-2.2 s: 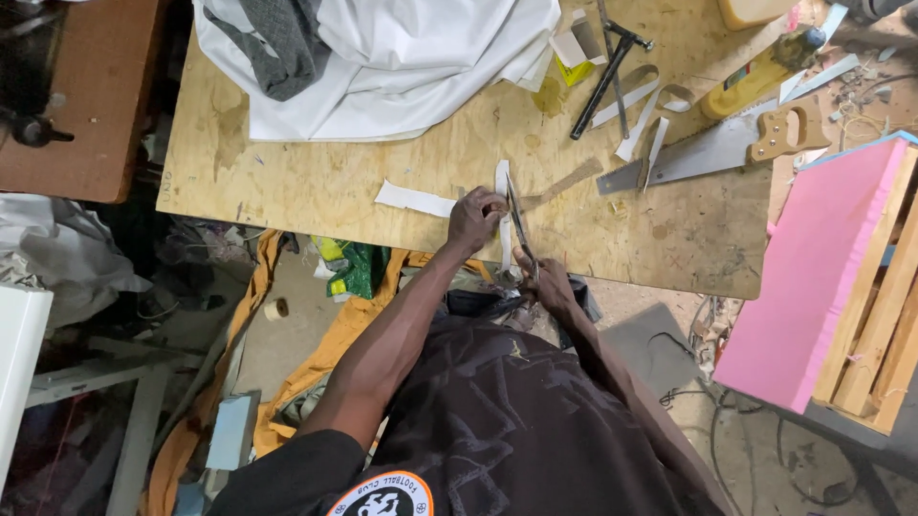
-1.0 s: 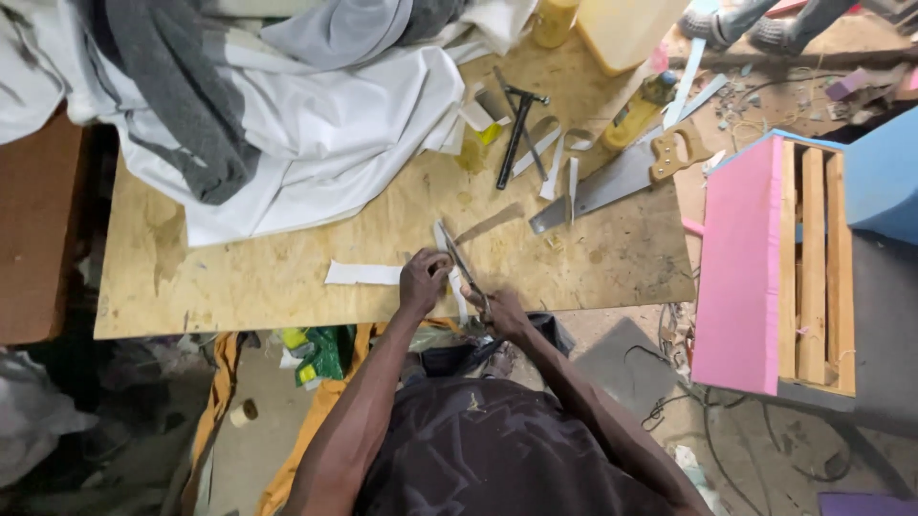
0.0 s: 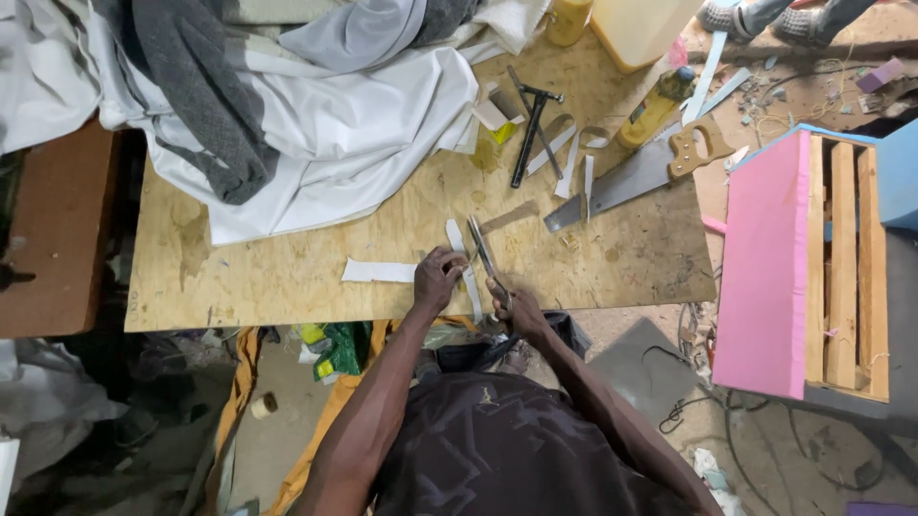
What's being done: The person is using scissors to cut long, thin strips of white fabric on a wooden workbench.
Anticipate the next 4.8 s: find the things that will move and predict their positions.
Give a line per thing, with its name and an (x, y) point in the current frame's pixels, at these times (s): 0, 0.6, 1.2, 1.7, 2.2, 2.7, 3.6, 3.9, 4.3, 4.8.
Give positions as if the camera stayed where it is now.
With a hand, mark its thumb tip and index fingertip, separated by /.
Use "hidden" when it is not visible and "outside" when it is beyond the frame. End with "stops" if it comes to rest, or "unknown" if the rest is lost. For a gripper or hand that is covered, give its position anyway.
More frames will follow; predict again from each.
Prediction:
large metal scissors: (489, 268) (508, 262) (524, 302) (524, 293) (511, 300) (498, 328) (486, 335) (489, 339) (492, 334) (503, 315)
wide white fabric strip: (399, 272) (397, 273) (439, 194) (438, 219) (436, 247) (433, 254) (439, 247) (435, 256) (428, 264) (430, 149)
left hand: (464, 268)/(467, 262) (462, 268)/(464, 261) (434, 183)/(427, 174) (440, 210)/(431, 202) (420, 188)/(408, 181) (440, 295)/(434, 297) (451, 298)/(446, 300) (453, 305)/(450, 304) (449, 304)/(438, 303) (424, 156)/(413, 152)
right hand: (487, 282)/(494, 309) (489, 283)/(508, 302) (509, 326)/(525, 346) (511, 325)/(527, 342) (503, 332)/(527, 353) (499, 354)/(518, 373) (506, 348)/(524, 384) (506, 349)/(529, 384) (510, 346)/(527, 381) (523, 332)/(525, 365)

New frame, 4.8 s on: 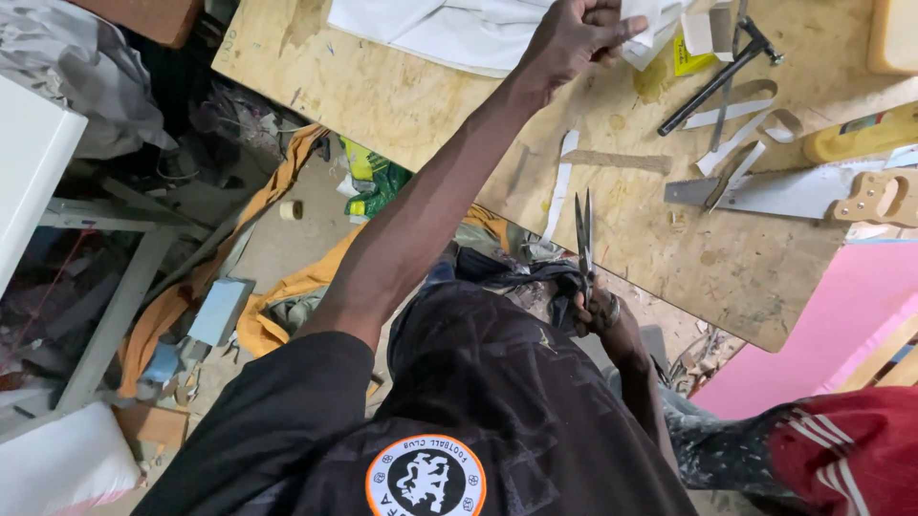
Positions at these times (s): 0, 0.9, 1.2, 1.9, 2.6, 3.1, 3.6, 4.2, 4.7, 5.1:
large metal scissors: (585, 254) (564, 258) (560, 258) (551, 245) (546, 244) (547, 239) (548, 236) stops
wide white fabric strip: (648, 29) (538, 134) (539, 132) (539, 139) stops
left hand: (639, 33)/(622, 22) (540, 202)/(531, 202) (540, 199)/(531, 198) (540, 210)/(534, 212) stops
right hand: (595, 280)/(577, 310) (585, 276)/(563, 315) (575, 276)/(556, 314) (550, 264)/(539, 292) (531, 269)/(536, 297) (539, 262)/(531, 295) (538, 261)/(540, 293) (539, 259)/(540, 291) (536, 256)/(535, 287) (536, 254)/(543, 288)

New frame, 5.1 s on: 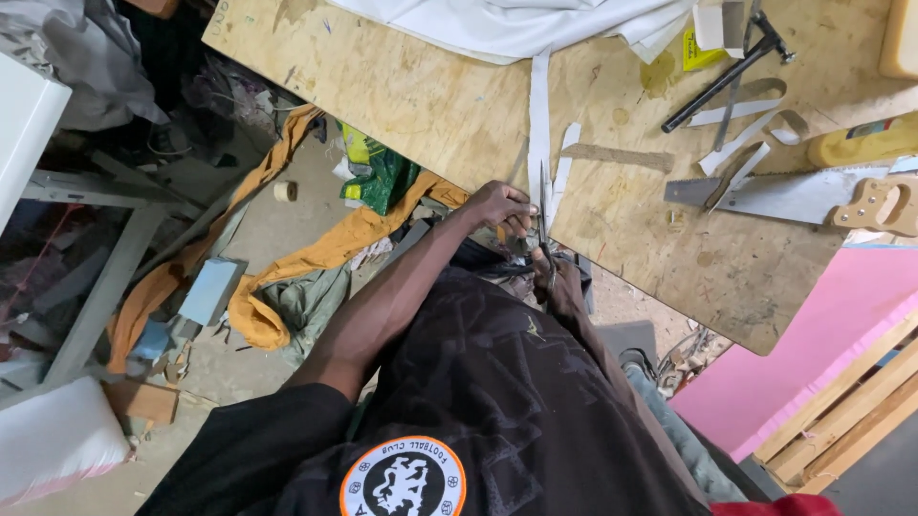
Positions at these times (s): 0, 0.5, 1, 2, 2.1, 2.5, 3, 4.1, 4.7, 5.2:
large metal scissors: (542, 224) (540, 221) (540, 219) (542, 210) (543, 209) (542, 203) (543, 201) (539, 197) (537, 189) (538, 186)
right hand: (530, 249)/(535, 283) (529, 245)/(524, 278) (529, 245)/(537, 281) (533, 232)/(535, 262) (531, 234)/(536, 264) (535, 225)/(535, 255) (534, 222)/(532, 254) (528, 220)/(532, 246) (531, 206)/(535, 239) (527, 207)/(535, 237)

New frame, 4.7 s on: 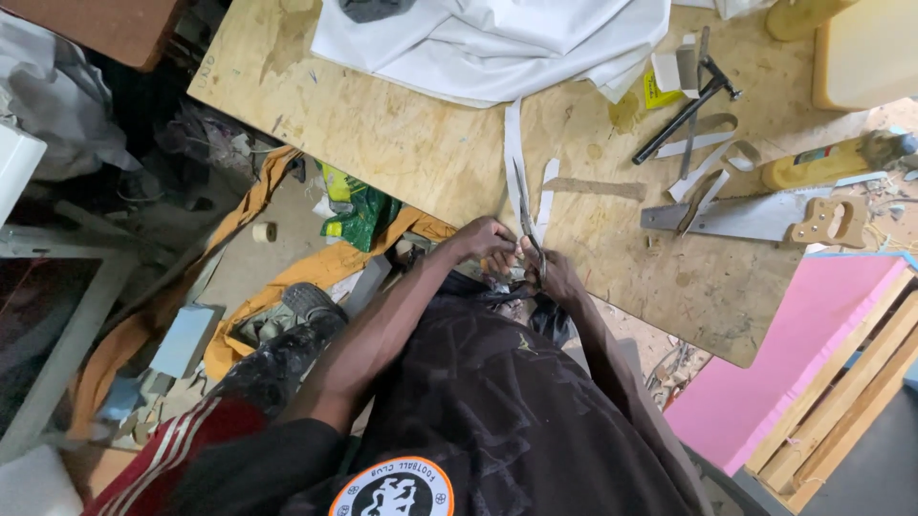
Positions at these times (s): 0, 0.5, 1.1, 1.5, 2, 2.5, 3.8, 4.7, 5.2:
wide white fabric strip: (512, 169) (512, 165) (515, 171) (519, 173) (527, 172) (522, 173) (514, 185) (511, 197) (509, 211)
left hand: (521, 251)/(517, 248) (520, 250)/(518, 249) (520, 246)/(519, 244) (511, 239)/(511, 232) (523, 228)/(519, 230) (520, 232)/(511, 240) (507, 243)/(504, 248) (504, 268)/(509, 267) (498, 288)/(500, 283)
right hand: (522, 238)/(527, 269) (518, 239)/(527, 267) (551, 220)/(530, 260) (570, 217)/(534, 254) (569, 225)/(530, 258) (535, 236)/(521, 269) (526, 235)/(515, 269) (522, 243)/(512, 272) (531, 250)/(516, 268)

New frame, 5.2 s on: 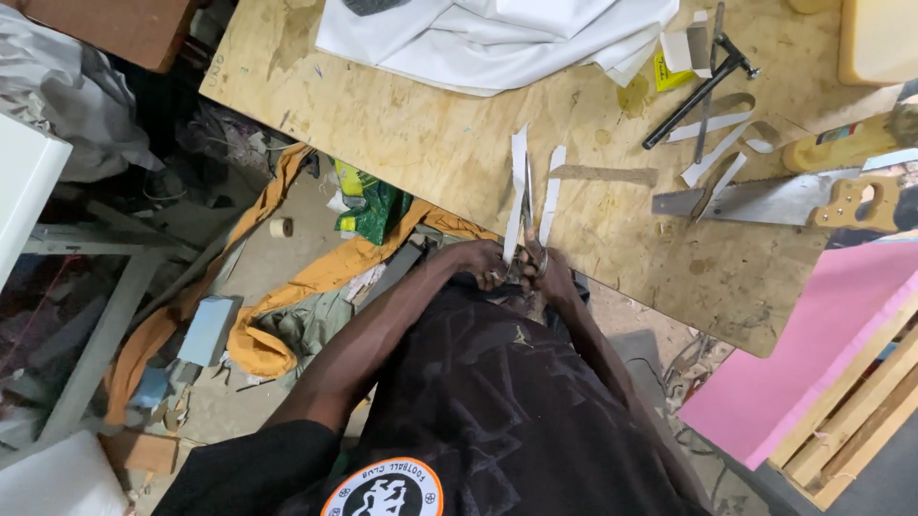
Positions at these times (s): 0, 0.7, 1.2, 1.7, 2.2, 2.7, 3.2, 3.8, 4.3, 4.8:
large metal scissors: (529, 216) (527, 219) (527, 217) (529, 212) (528, 212) (533, 210) (570, 154) (606, 210) (599, 257) (602, 261)
wide white fabric strip: (516, 201) (516, 220) (511, 229) (513, 233) (514, 236) (514, 242) (505, 262) (552, 72) (525, 138) (525, 138)
narrow white fabric strip: (551, 195) (551, 195) (551, 195) (551, 195) (551, 195) (551, 195) (551, 195) (551, 195) (551, 195) (544, 214)
thin white fabric offcut: hidden hidden hidden hidden hidden hidden (560, 162) (543, 134) (529, 111) (529, 111)
left hand: (506, 279)/(509, 274) (500, 292)/(499, 287) (498, 291)/(498, 288) (497, 300)/(496, 301) (465, 301)/(464, 303) (498, 305)/(494, 307) (494, 300)/(489, 300) (554, 104)/(540, 68) (514, 269)/(504, 269) (523, 284)/(521, 275)
right hand: (538, 239)/(523, 258) (527, 232)/(514, 260) (542, 222)/(511, 258) (529, 229)/(513, 258) (530, 225)/(517, 255) (542, 218)/(525, 251) (577, 175)/(550, 204) (611, 230)/(583, 256) (599, 265)/(574, 292) (598, 267)/(579, 297)

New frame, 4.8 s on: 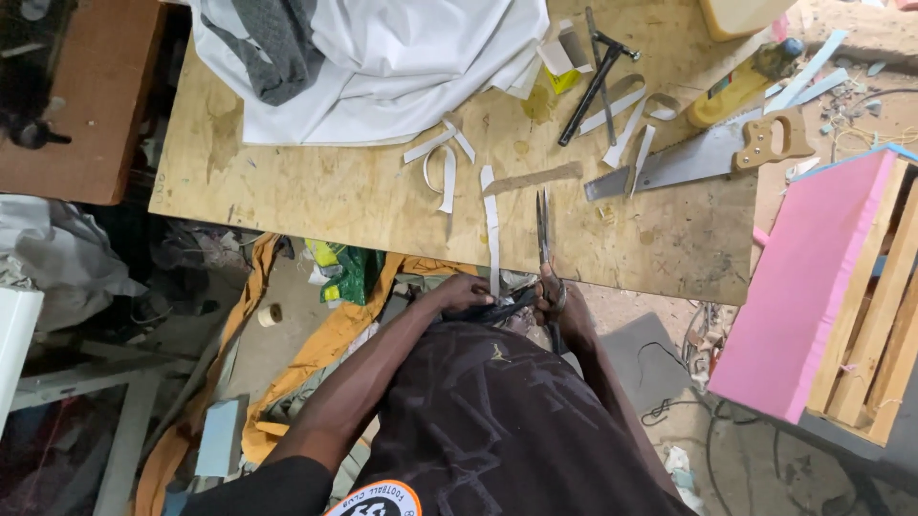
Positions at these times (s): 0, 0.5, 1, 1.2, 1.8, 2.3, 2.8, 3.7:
large metal scissors: (545, 255) (561, 270) (558, 288) (561, 290) (530, 286) (496, 254) (493, 253) (474, 248)
narrow white fabric strip: (492, 229) (495, 230) (514, 141) (508, 152) (485, 181) (477, 175) (478, 173) (469, 172)
left hand: (493, 299)/(491, 292) (504, 274)/(495, 277) (520, 121)/(513, 135) (520, 180)/(518, 191) (483, 249)/(486, 261) (464, 252)/(468, 262) (465, 252)/(466, 262) (453, 249)/(454, 262)
right hand: (542, 262)/(536, 295) (557, 275)/(551, 307) (558, 296)/(561, 331) (551, 310)/(554, 334) (529, 297)/(537, 315) (508, 275)/(532, 282) (510, 276)/(529, 283) (480, 262)/(499, 279)

